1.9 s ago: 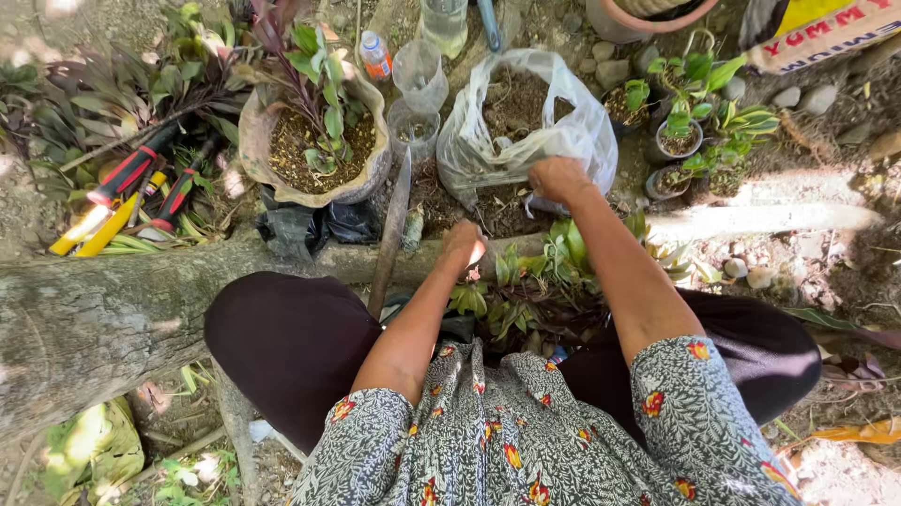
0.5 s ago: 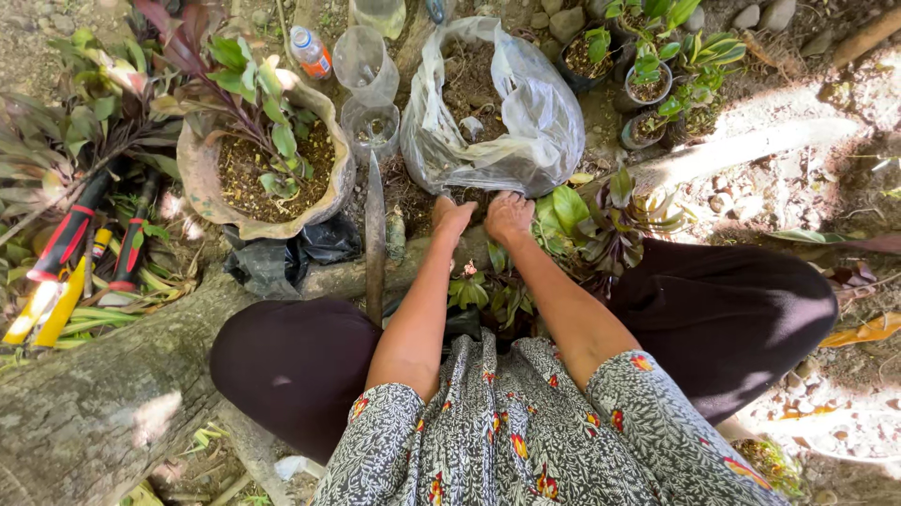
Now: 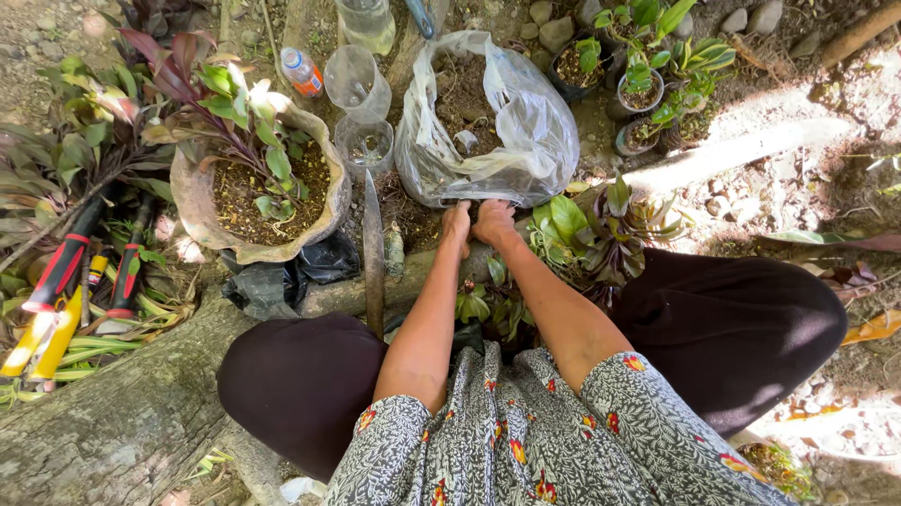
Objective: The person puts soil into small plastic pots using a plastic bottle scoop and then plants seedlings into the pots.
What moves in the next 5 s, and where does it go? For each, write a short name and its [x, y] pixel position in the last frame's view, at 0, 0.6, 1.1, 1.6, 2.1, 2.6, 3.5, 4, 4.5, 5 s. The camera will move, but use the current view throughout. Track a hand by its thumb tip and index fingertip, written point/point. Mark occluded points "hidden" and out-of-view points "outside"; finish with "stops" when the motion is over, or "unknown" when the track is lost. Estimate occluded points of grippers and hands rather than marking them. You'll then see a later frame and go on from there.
translucent plastic bag of soil: [486, 122] [486, 122] [482, 118] [471, 111] [472, 117] [474, 113] [474, 116] [472, 120] stops
left hand: [467, 199]/[465, 207] [474, 174]/[485, 169] [466, 136]/[481, 125] [452, 118]/[460, 111] [459, 120]/[469, 113] [462, 121]/[473, 117] [470, 140]/[472, 144] [444, 185]/[437, 184] [439, 180]/[408, 186] [426, 188]/[425, 187]
right hand: [471, 228]/[500, 196] [478, 179]/[477, 172] [488, 201]/[486, 197] [464, 165]/[455, 167] [486, 165]/[473, 164] [530, 162]/[500, 152] [523, 142]/[499, 122] [523, 143]/[504, 125] [520, 150]/[505, 138] [513, 156]/[505, 142]

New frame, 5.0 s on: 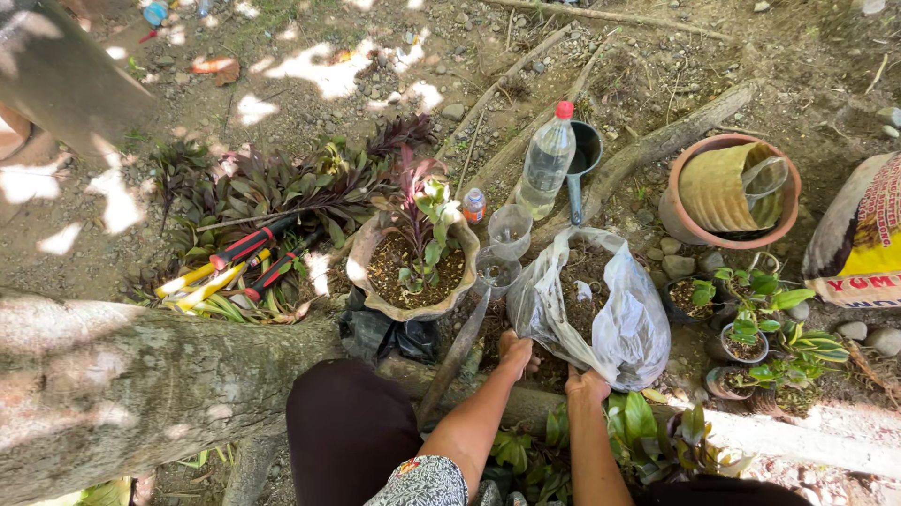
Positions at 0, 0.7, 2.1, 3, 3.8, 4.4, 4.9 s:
translucent plastic bag of soil: [590, 306] [587, 318] [574, 314] [563, 319] [574, 324] [578, 315] [592, 319]
left hand: [530, 339]/[527, 338] [525, 331]/[507, 323] [548, 331]/[546, 330] [632, 297]/[632, 291] [647, 236]/[638, 238] [523, 30]/[501, 51] [613, 271]/[609, 269]
right hand: [616, 353]/[613, 340] [567, 344]/[567, 330] [597, 329]/[598, 298] [559, 327]/[573, 297] [587, 321]/[604, 289] [630, 326]/[623, 303] [639, 336]/[635, 306]

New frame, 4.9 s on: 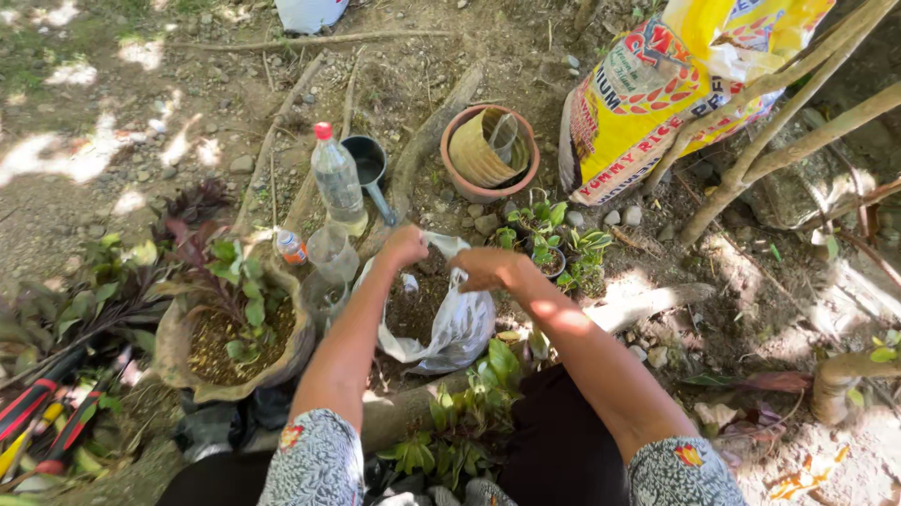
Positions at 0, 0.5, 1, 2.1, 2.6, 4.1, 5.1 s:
terracotta-colored pot with nested pots inside: [489, 152] [489, 152] [489, 152] [489, 152] [479, 149] [322, 83] outside
left hand: [426, 251]/[423, 251] [466, 253]/[461, 244] [468, 252]/[472, 233] [463, 239]/[485, 213] [468, 227]/[485, 210] [261, 101]/[280, 107] outside
right hand: [463, 294]/[451, 272] [461, 264]/[456, 259] [466, 279]/[451, 272] [484, 293]/[476, 293] [484, 293]/[480, 294] [455, 248]/[443, 249] [399, 303]/[392, 280]

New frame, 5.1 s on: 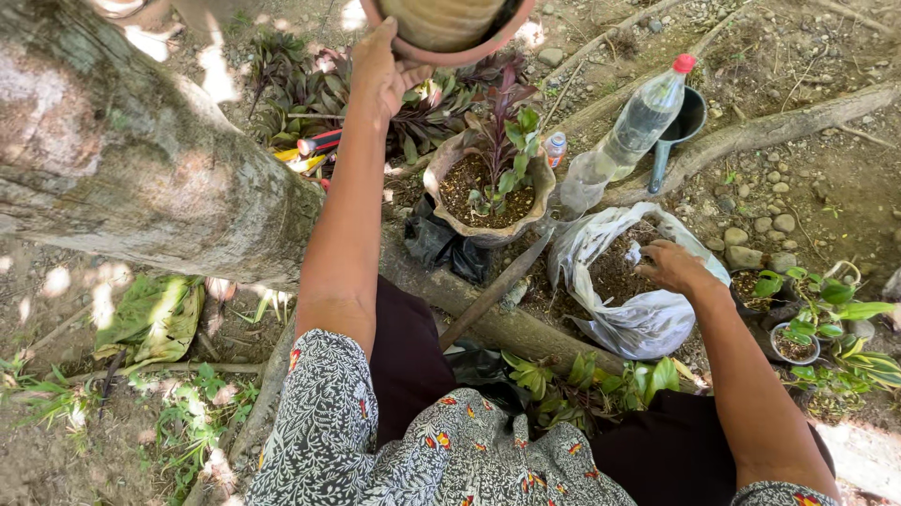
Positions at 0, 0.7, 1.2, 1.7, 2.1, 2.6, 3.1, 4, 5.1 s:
terracotta-colored pot with nested pots inside: [448, 17] [392, 127] [403, 178] [406, 154] [406, 154] [406, 154] [406, 154] [406, 154] hidden
angular tan stone: [743, 257] [743, 257] [743, 257] [743, 257] [743, 257] [743, 257] [743, 257] [814, 115] outside
rounded gray stone: [783, 263] [783, 263] [783, 263] [783, 263] [783, 263] [783, 263] [783, 263] [783, 263] [815, 241]
left hand: [390, 20]/[406, 28] [408, 117]/[402, 106] [406, 109]/[407, 101] [449, 22]/[459, 13] [738, 231]/[759, 230] [733, 249]/[772, 242] [718, 241]/[776, 239] [805, 103]/[791, 114] [754, 259]/[780, 266]
right hand: [631, 270]/[639, 246] [614, 294]/[617, 275] [666, 276]/[668, 270] [797, 224]/[790, 224] [816, 231]/[840, 213] [861, 258]/[876, 245] [875, 280]/[880, 268] [861, 281]/[873, 267] outside

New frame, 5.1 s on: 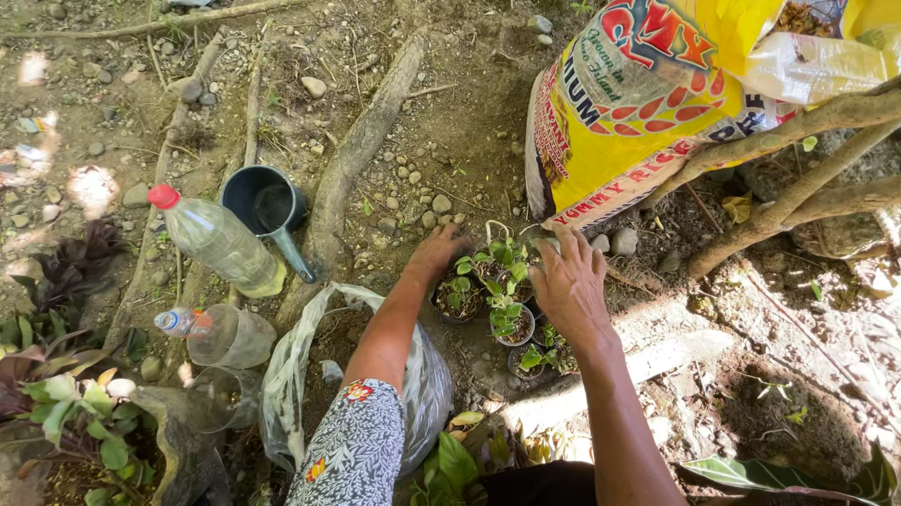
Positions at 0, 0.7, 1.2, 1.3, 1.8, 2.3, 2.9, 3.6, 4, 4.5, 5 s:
rounded gray stone: [459, 233] [413, 196] [174, 151] stops
left hand: [450, 258]/[470, 248] [421, 202]/[428, 192] [464, 239]/[464, 216] [458, 246]/[459, 229] [430, 241]/[445, 228] [385, 174]/[383, 171] [414, 278]/[425, 257] [423, 278]/[444, 261] [410, 281]/[418, 256] [405, 240]/[399, 241] [412, 296]/[411, 296]
right hand: [534, 270]/[540, 241] [525, 274]/[529, 247] [511, 267]/[512, 247] [509, 270]/[509, 250] [513, 266]/[513, 245] [500, 265]/[501, 242] [499, 268]/[500, 232] [474, 270]/[470, 246] [470, 275]/[463, 250] [483, 293]/[478, 265] [485, 299]/[480, 269]

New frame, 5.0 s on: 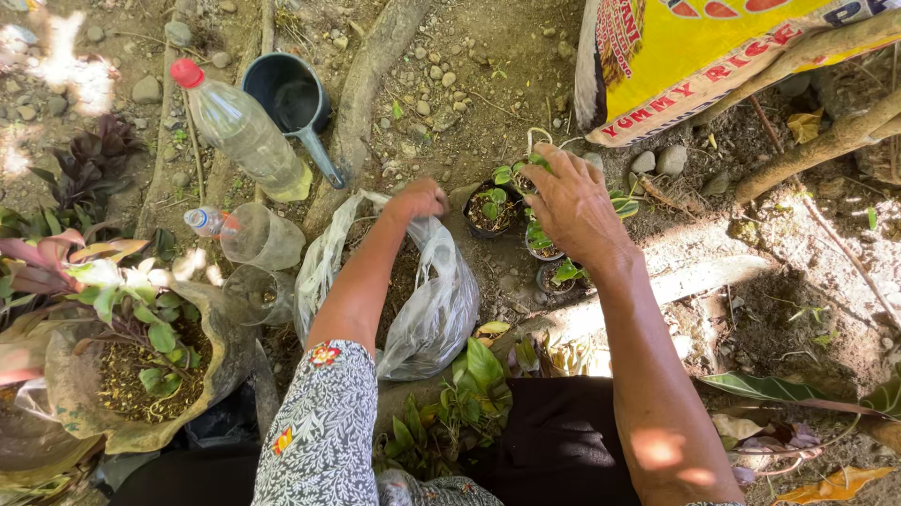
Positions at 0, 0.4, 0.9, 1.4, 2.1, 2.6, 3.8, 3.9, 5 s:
left hand: [434, 206]/[432, 207] [394, 153]/[402, 113] [403, 179]/[404, 161] [381, 107]/[399, 72] [448, 106]/[436, 76] [388, 183]/[383, 177] [340, 343]/[343, 342] [340, 340]/[338, 337] [320, 257]/[317, 253]
right hand: [528, 200]/[525, 167] [529, 195]/[525, 165] [521, 191]/[517, 159] [523, 190]/[519, 166] [508, 198]/[500, 171] [471, 245]/[454, 219] [450, 343]/[451, 335] [451, 344]/[452, 336] [457, 243]/[438, 216]

